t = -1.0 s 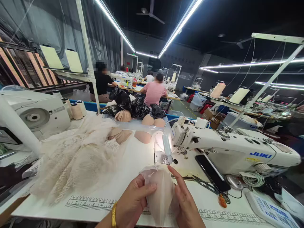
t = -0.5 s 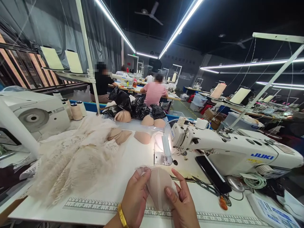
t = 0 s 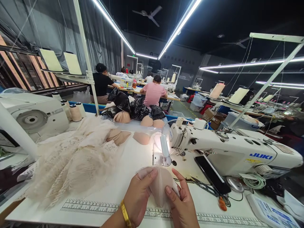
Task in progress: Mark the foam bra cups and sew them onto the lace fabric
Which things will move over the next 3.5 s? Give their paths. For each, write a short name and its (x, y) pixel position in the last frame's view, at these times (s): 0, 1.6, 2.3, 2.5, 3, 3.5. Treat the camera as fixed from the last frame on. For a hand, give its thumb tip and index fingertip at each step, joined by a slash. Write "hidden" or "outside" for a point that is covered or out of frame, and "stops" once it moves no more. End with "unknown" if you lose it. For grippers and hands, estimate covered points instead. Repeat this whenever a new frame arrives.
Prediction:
beige foam bra cup with lace cover: (159, 185) (167, 179) (166, 178) (166, 178) (165, 170) (164, 166)
left hand: (159, 168)/(162, 170) (150, 183)/(161, 186) (151, 183)/(159, 185) (151, 181)/(160, 184) (153, 170)/(160, 174) (151, 169)/(159, 171)
right hand: (169, 183)/(173, 169) (174, 166)/(167, 167) (175, 167)/(165, 166) (175, 168)/(166, 167) (177, 167)/(168, 165) (177, 168)/(172, 172)

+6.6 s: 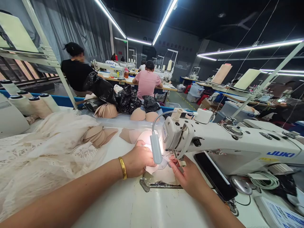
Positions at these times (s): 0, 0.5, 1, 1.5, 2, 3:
beige foam bra cup with lace cover: (148, 151) (149, 151) (148, 151) (146, 147) (146, 146) (143, 138)
right hand: (173, 162)/(170, 162) (173, 163)/(170, 162) (173, 164)/(170, 163) (167, 177)/(164, 183) (167, 172)/(160, 174) (168, 168)/(163, 166)

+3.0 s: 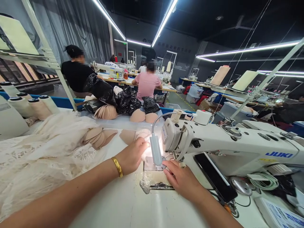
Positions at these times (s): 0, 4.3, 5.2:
beige foam bra cup with lace cover: (143, 139) (58, 189) (58, 189)
dark metal scissors: hidden (197, 195) (139, 225)
left hand: (136, 155)/(145, 153) (89, 176)/(87, 163) outside/(146, 178)
right hand: (168, 169)/(163, 167) (208, 201)/(201, 196) (152, 208)/(153, 209)

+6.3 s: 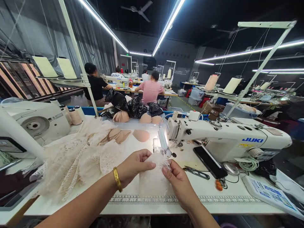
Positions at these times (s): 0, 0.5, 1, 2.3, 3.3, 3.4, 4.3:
cream lace fabric piece: (155, 177) (153, 182) (154, 180) (161, 198) (157, 160) (155, 162) (162, 161)
beige foam bra cup: hidden hidden (123, 135) (146, 189) (156, 157) (156, 158) (162, 159)
left hand: (160, 165)/(153, 161) (157, 163)/(148, 168) (125, 133)/(122, 136) unknown
right hand: (163, 167)/(158, 161) (163, 161)/(163, 170) (161, 158)/(162, 168) (161, 172)/(162, 177) (168, 160)/(161, 164) (168, 160)/(162, 163) (170, 165)/(163, 168)

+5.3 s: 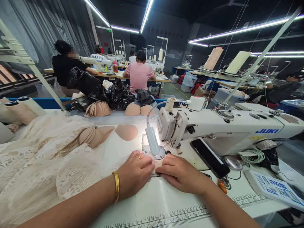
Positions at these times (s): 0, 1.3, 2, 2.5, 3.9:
cream lace fabric piece: (155, 167) (149, 157) (128, 180) (128, 195) (134, 191)
beige foam bra cup: (154, 165) (148, 151) (146, 178) (144, 213) (149, 207)
right hand: (164, 172)/(158, 175) (164, 160)/(157, 160) (149, 180)/(151, 159) (165, 194)/(161, 176) (157, 199)/(163, 166)

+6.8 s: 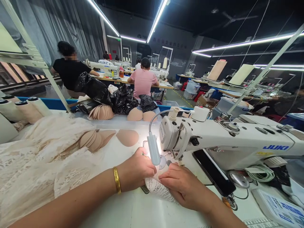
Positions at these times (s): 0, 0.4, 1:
cream lace fabric piece: (158, 187) (159, 183) (163, 176)
beige foam bra cup: (156, 171) (155, 168) (151, 157)
right hand: (169, 180)/(161, 187) (172, 177)/(164, 181) (173, 164)/(166, 164)

